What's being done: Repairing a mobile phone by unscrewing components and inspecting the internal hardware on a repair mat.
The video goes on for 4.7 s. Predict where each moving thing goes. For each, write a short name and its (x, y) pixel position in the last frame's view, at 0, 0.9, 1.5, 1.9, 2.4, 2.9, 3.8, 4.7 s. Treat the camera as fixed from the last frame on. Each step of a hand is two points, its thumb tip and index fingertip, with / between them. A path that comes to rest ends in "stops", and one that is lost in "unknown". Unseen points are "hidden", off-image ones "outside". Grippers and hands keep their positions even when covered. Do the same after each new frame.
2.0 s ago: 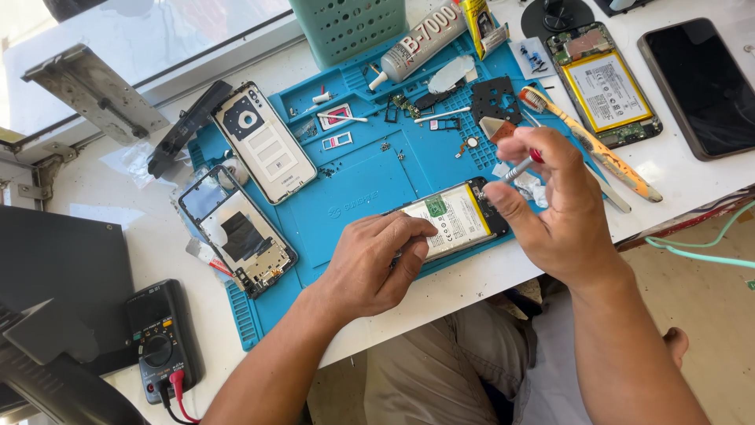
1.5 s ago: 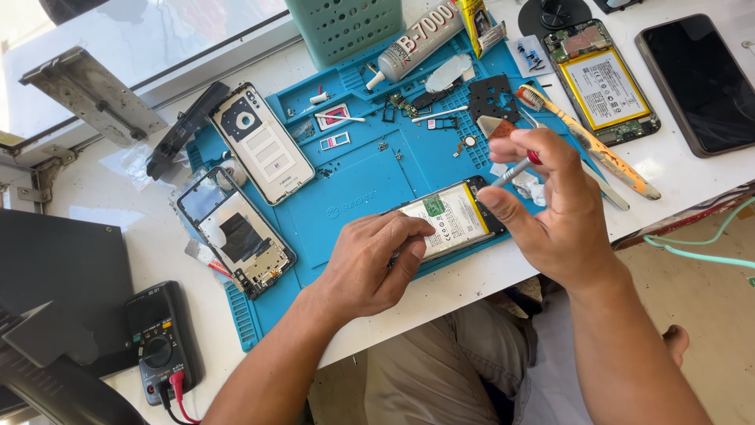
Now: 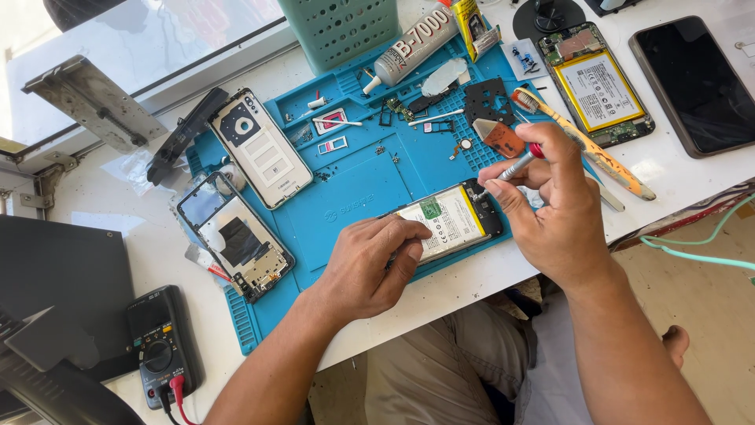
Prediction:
silver precision screwdriver with red cap: (512, 170) (495, 185) (483, 194) (492, 192) (493, 197) (495, 200) (530, 166) (512, 172)
left hand: (417, 249)/(426, 236) (420, 244)/(424, 234) (418, 238)/(413, 238) (416, 237)/(418, 230) (416, 236)/(420, 227) (415, 233)/(421, 225) (406, 234)/(417, 211) (410, 237)/(421, 213)
right hand: (490, 184)/(519, 136) (480, 193)/(523, 142) (466, 205)/(505, 149) (477, 202)/(526, 149) (473, 210)/(523, 159) (475, 213)/(528, 166) (516, 171)/(552, 130) (503, 186)/(520, 139)

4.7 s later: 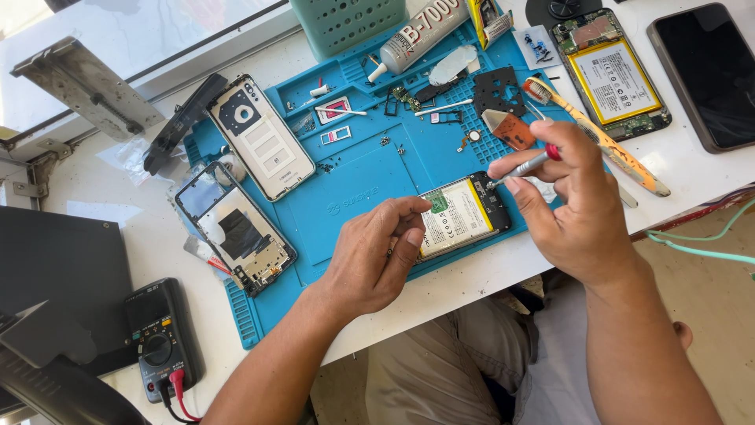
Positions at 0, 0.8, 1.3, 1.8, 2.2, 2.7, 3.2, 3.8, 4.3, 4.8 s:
silver precision screwdriver with red cap: (524, 168) (533, 160) (518, 170) (519, 171) (528, 163) (524, 165) (522, 180) (499, 188) (494, 189) (503, 189)
left hand: (417, 233)/(428, 208) (421, 238)/(429, 209) (420, 238)/(429, 210) (421, 238)/(430, 211) (423, 239)/(431, 214) (423, 239)/(431, 214) (427, 239)/(431, 217) (434, 241)/(429, 229) (425, 239)/(420, 238) (422, 236)/(420, 230)
right hand: (514, 182)/(534, 133) (511, 172)/(549, 119) (512, 184)/(527, 133) (503, 191)/(522, 143) (503, 175)/(544, 127) (509, 177)/(539, 129) (493, 192)/(553, 135) (471, 201)/(523, 139) (468, 204)/(517, 143) (481, 198)/(538, 137)

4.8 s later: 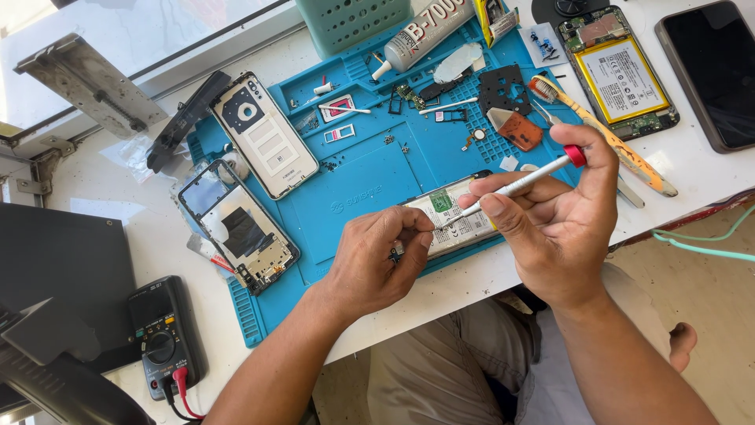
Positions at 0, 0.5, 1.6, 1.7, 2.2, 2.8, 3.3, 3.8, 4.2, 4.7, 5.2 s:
silver precision screwdriver with red cap: (511, 188) (509, 195) (560, 161) (558, 161) (550, 155) (530, 155) (521, 153) (543, 138) (533, 148) (525, 159) (523, 160)
left hand: (427, 234)/(425, 229) (425, 234)/(425, 227) (428, 235)/(429, 214) (428, 235)/(429, 214) (429, 236)/(431, 213) (431, 237)/(436, 215) stops
right hand: (488, 196)/(547, 136) (482, 207)/(541, 151) (536, 168)/(585, 117) (535, 169)/(583, 117) (530, 161)/(578, 116) (519, 171)/(552, 116) (514, 167)/(528, 115) (522, 150)/(572, 84) (513, 161)/(553, 111) (505, 168)/(535, 130) (512, 173)/(527, 136)

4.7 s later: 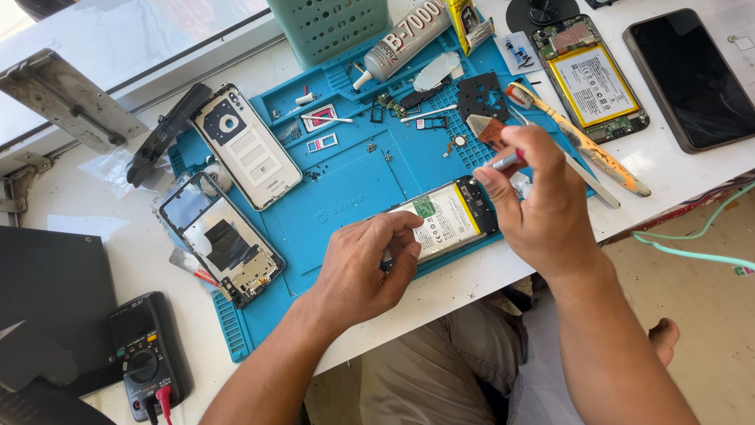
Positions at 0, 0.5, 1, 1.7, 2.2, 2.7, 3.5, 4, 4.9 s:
silver precision screwdriver with red cap: (501, 165) (499, 167) (494, 169) (508, 157) (517, 156) (507, 171) (473, 196) (484, 193) (485, 196)
right hand: (482, 174)/(509, 137) (488, 179)/(501, 143) (485, 184)/(502, 137) (496, 162)/(527, 115) (495, 160)/(542, 114) (488, 179)/(543, 126) (456, 208)/(498, 151) (467, 203)/(517, 149) (467, 206)/(513, 153)

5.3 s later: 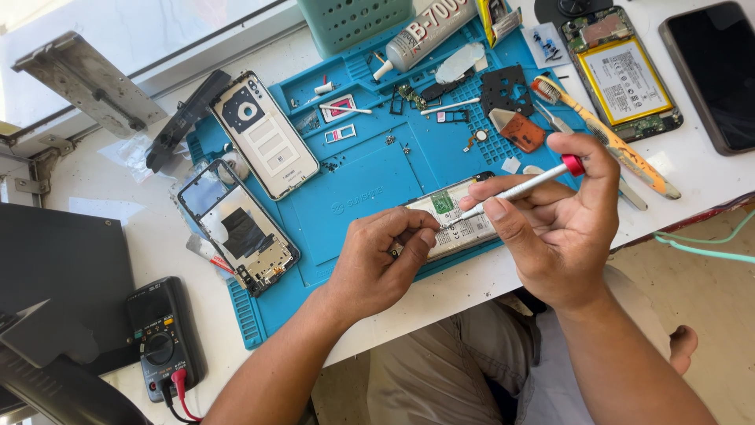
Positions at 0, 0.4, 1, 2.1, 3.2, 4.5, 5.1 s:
silver precision screwdriver with red cap: (512, 192) (512, 195) (549, 173) (485, 207) (506, 192) (539, 169) (545, 167)
left hand: (430, 233)/(437, 230) (426, 227)/(438, 227) (415, 221)/(422, 209) (377, 196)/(385, 186) (357, 188)/(363, 166) (385, 201)/(393, 188) (394, 209)/(402, 197)
right hand: (492, 203)/(544, 149) (497, 204)/(547, 148) (533, 174)/(596, 127) (470, 220)/(495, 167) (491, 196)/(530, 151) (530, 184)/(554, 127) (516, 167)/(568, 128)

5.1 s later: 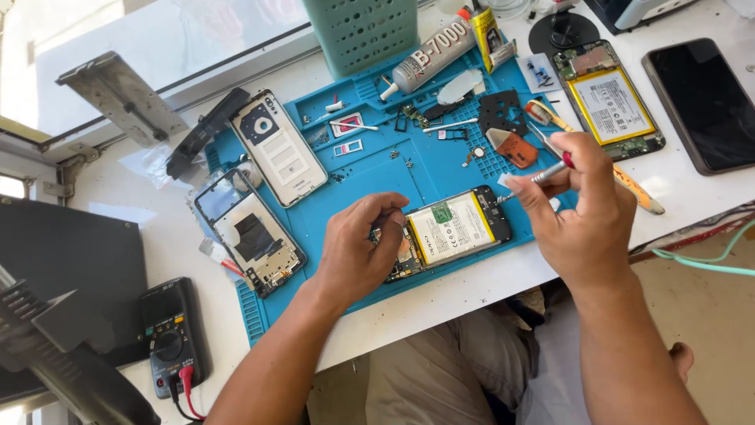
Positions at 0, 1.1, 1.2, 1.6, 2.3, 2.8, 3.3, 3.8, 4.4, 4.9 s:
silver precision screwdriver with red cap: (537, 178) (541, 175) (539, 176) (540, 176) (529, 178) (538, 177) (504, 199) (487, 210) (493, 207) (502, 200)
left hand: (398, 216)/(405, 205) (413, 226)/(417, 214) (414, 226)/(416, 214) (415, 227)/(419, 214) (415, 226)/(420, 214) (416, 229)/(420, 216) (428, 237)/(431, 219) (433, 242)/(436, 235) (419, 233)/(425, 237) (423, 234)/(428, 236)
right hand: (511, 178)/(556, 143) (510, 181)/(562, 141) (517, 188)/(553, 142) (515, 184)/(562, 139) (516, 189)/(535, 147) (526, 188)/(554, 138) (498, 210)/(534, 157) (479, 228)/(504, 171) (488, 218)/(523, 163) (497, 209)/(542, 157)

